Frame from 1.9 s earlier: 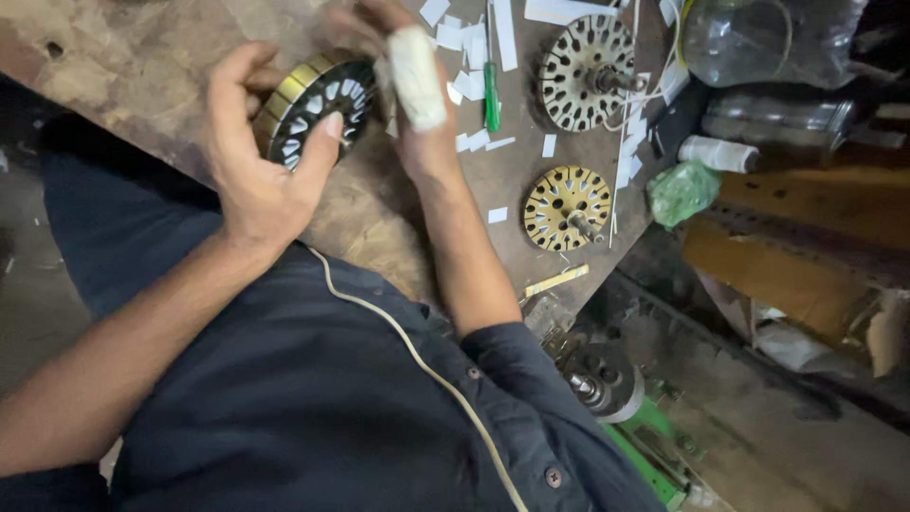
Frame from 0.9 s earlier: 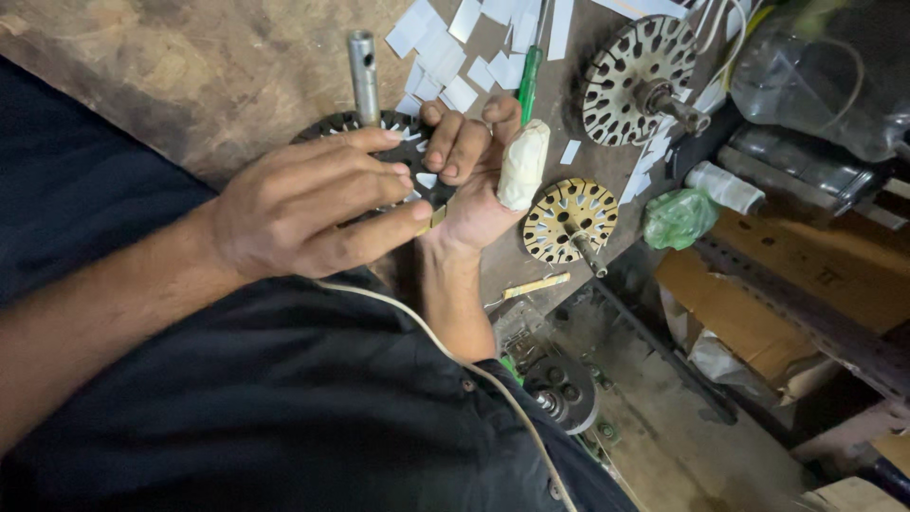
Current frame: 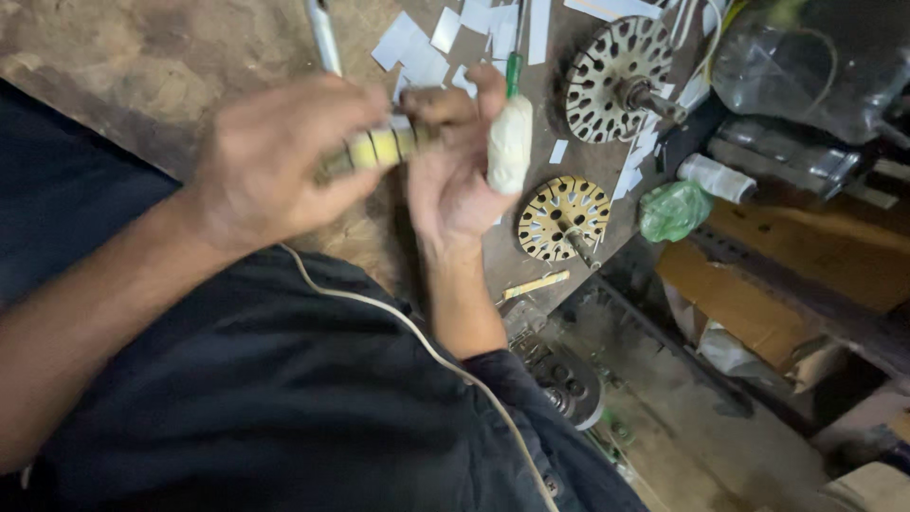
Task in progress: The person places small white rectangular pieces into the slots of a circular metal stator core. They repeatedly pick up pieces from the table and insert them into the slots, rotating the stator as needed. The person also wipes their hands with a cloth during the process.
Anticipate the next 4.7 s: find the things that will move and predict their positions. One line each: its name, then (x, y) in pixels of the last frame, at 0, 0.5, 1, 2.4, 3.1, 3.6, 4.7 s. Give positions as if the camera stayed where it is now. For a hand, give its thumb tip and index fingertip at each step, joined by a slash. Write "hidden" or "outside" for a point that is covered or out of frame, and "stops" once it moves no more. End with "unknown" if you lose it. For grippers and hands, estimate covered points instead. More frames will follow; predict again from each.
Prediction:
black stator core with brass-coloured rim and steel shaft: (370, 145) (378, 108) (381, 97) (371, 150) (372, 139) (388, 155) (373, 170)
left hand: (382, 165)/(366, 104) (354, 108)/(327, 8) (353, 108)/(314, 5) (349, 142)/(370, 31) (326, 28)/(344, 25) unknown
right hand: (516, 117)/(476, 91) (468, 109)/(464, 70) (365, 156)/(408, 89) (338, 232)/(394, 107) (342, 244)/(393, 117) (367, 222)/(394, 112) (448, 140)/(478, 96)

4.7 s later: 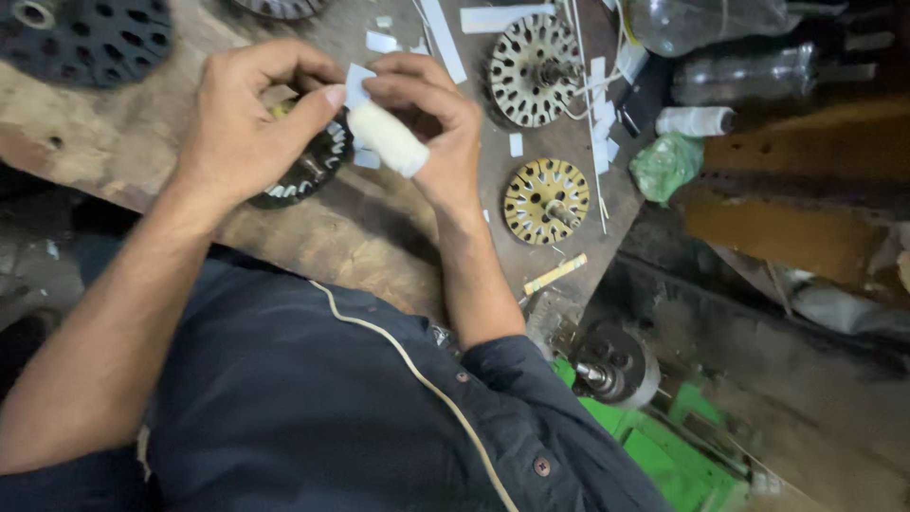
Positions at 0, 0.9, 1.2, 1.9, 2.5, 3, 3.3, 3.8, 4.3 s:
black stator core with brass-coloured rim and steel shaft: (301, 151) (301, 151) (301, 151) (298, 146) (263, 139) (241, 129) (233, 122) (258, 131) (331, 168)
small white rectangular insulation piece: (357, 85) (349, 90) (348, 86) (322, 155) (315, 138) (308, 124) (303, 144) hidden hidden
left hand: (338, 96)/(336, 73) (333, 102)/(332, 89) (332, 94)/(326, 95) (273, 128)/(285, 104) (258, 124)/(269, 102) (247, 107)/(256, 99) (235, 112)/(245, 94) (276, 133)/(248, 99) (348, 183)/(309, 142)
right hand: (367, 125)/(374, 86) (349, 132)/(362, 102) (349, 129)/(361, 108) (333, 176)/(342, 160) (320, 144)/(327, 135) (314, 151)/(317, 123) (304, 178)/(311, 131) (336, 160)/(375, 89) (419, 117)/(387, 90)

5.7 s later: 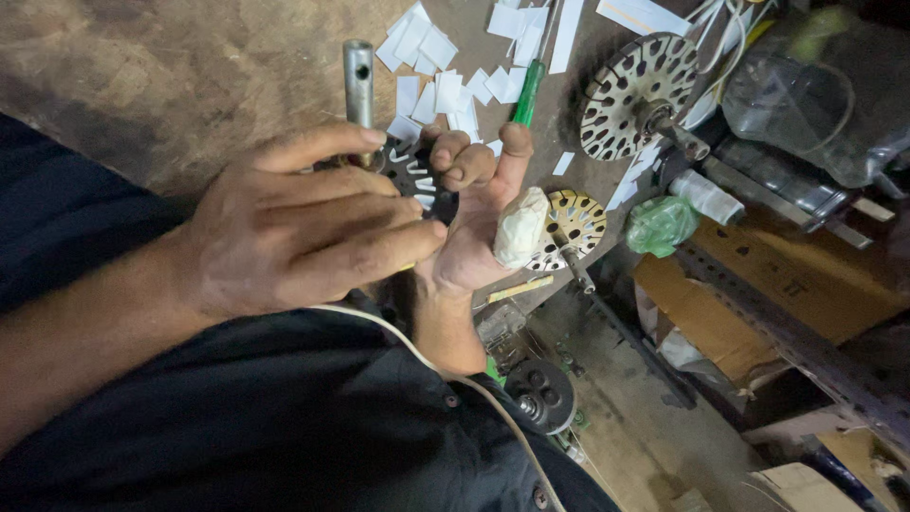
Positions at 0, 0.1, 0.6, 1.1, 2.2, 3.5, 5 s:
black stator core with brass-coloured rim and steel shaft: (384, 196) (380, 198) (366, 175) (370, 176) (347, 184) outside outside
left hand: (410, 258)/(428, 232) (418, 252)/(434, 221) (367, 207)/(365, 55) (348, 130)/(357, 37) (329, 139)/(357, 51) (530, 442)/(531, 339) unknown
right hand: (530, 213)/(501, 138) (527, 212)/(498, 138) (505, 190)/(512, 103) (307, 228)/(405, 164) outside unknown

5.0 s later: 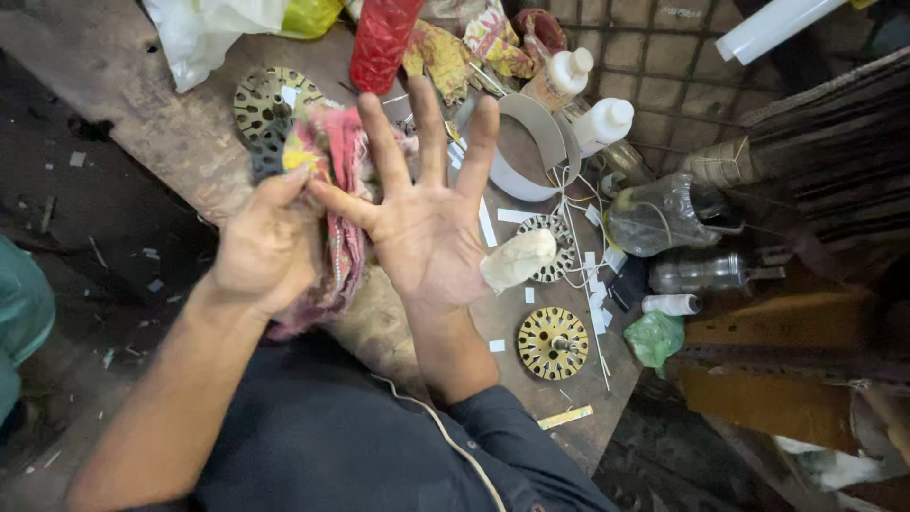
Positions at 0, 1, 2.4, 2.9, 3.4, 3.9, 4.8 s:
pink and yellow patterned cloth: (330, 206) (239, 263) (233, 88) (197, 156) (305, 156) (329, 209) (282, 190)
left hand: (299, 168)/(346, 122) (253, 248)/(270, 175) (259, 185)/(228, 132) (343, 268)/(344, 247) (324, 249)/(338, 245) (286, 166)/(321, 174) (273, 134)/(308, 155)
right hand: (521, 234)/(499, 105) (548, 266)/(494, 142) (385, 377)/(382, 227) (402, 351)/(418, 199) (394, 371)/(413, 225) (418, 339)/(425, 179) (383, 311)/(405, 169)

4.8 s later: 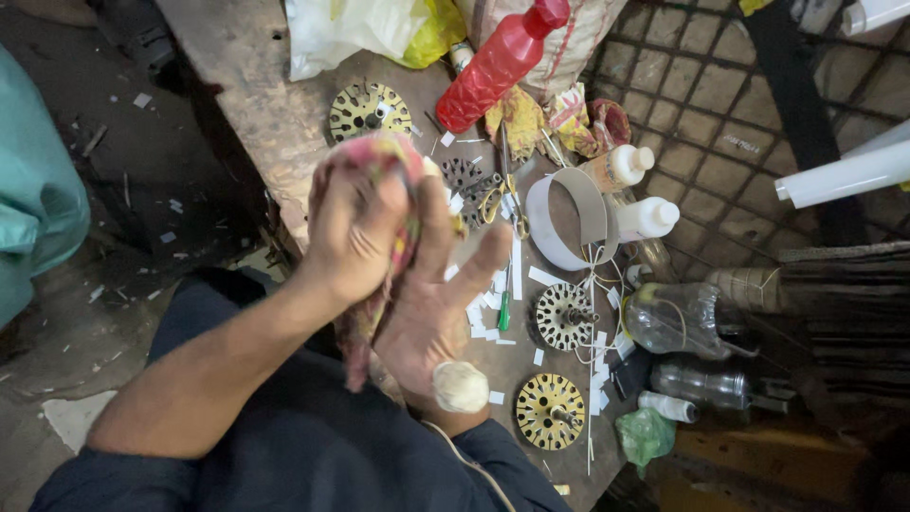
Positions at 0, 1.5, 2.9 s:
pink and yellow patterned cloth: (381, 220) (380, 226) (477, 264)
left hand: (397, 174)/(411, 195) (333, 142)/(390, 161) (164, 243)/(372, 141)
right hand: (456, 368)/(503, 238) (389, 335)/(388, 239) (563, 186)/(520, 185)

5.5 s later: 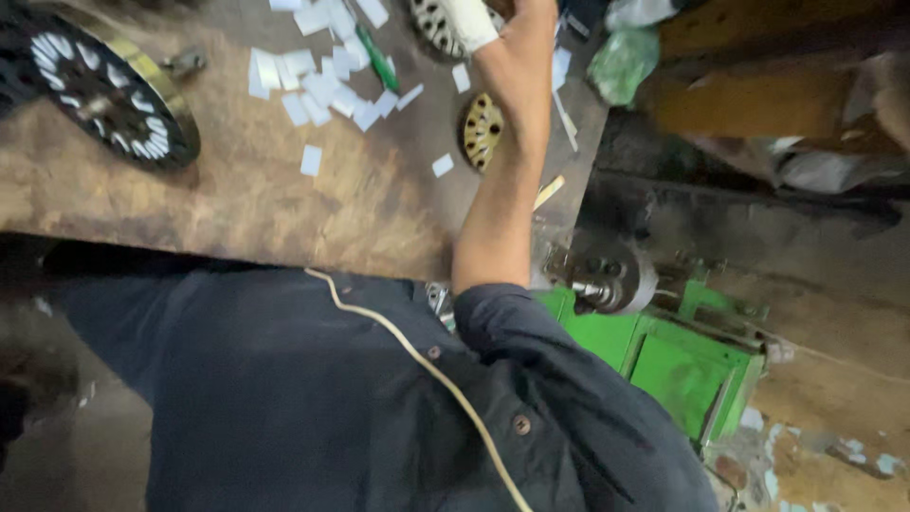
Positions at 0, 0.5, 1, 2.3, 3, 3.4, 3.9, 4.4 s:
black stator core with brass-coloured rim and steel shaft: (114, 97) (114, 97) (114, 97) (114, 97) (114, 97) (146, 158) (144, 227) (482, 197)
left hand: (150, 384)/(57, 330) (170, 357)/(101, 308) (164, 349)/(116, 307) (298, 200)/(271, 113) (258, 196)/(206, 125) (184, 222)/(124, 113) (135, 312)/(85, 273) (169, 286)/(129, 260)

